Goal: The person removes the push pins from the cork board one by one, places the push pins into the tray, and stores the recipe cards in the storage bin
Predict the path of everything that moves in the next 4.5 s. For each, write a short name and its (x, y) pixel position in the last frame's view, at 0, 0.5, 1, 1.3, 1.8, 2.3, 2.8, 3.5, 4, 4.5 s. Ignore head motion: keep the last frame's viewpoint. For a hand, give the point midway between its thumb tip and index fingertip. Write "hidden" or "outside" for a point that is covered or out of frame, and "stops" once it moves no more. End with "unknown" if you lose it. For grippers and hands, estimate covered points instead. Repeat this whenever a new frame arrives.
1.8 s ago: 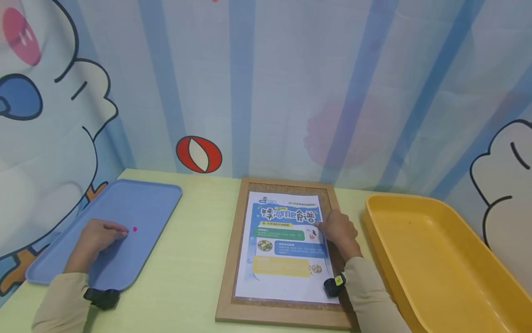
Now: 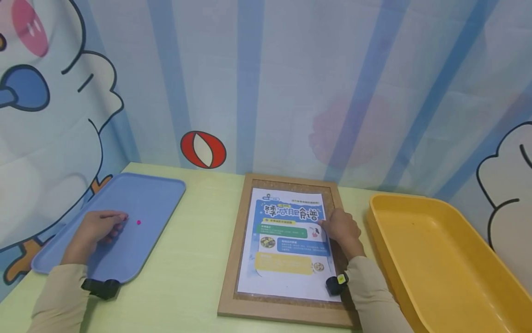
left hand: (135, 214) (135, 218) (136, 220) (136, 220) (136, 213) (163, 200) (189, 193) (228, 185) (246, 186) (258, 189)

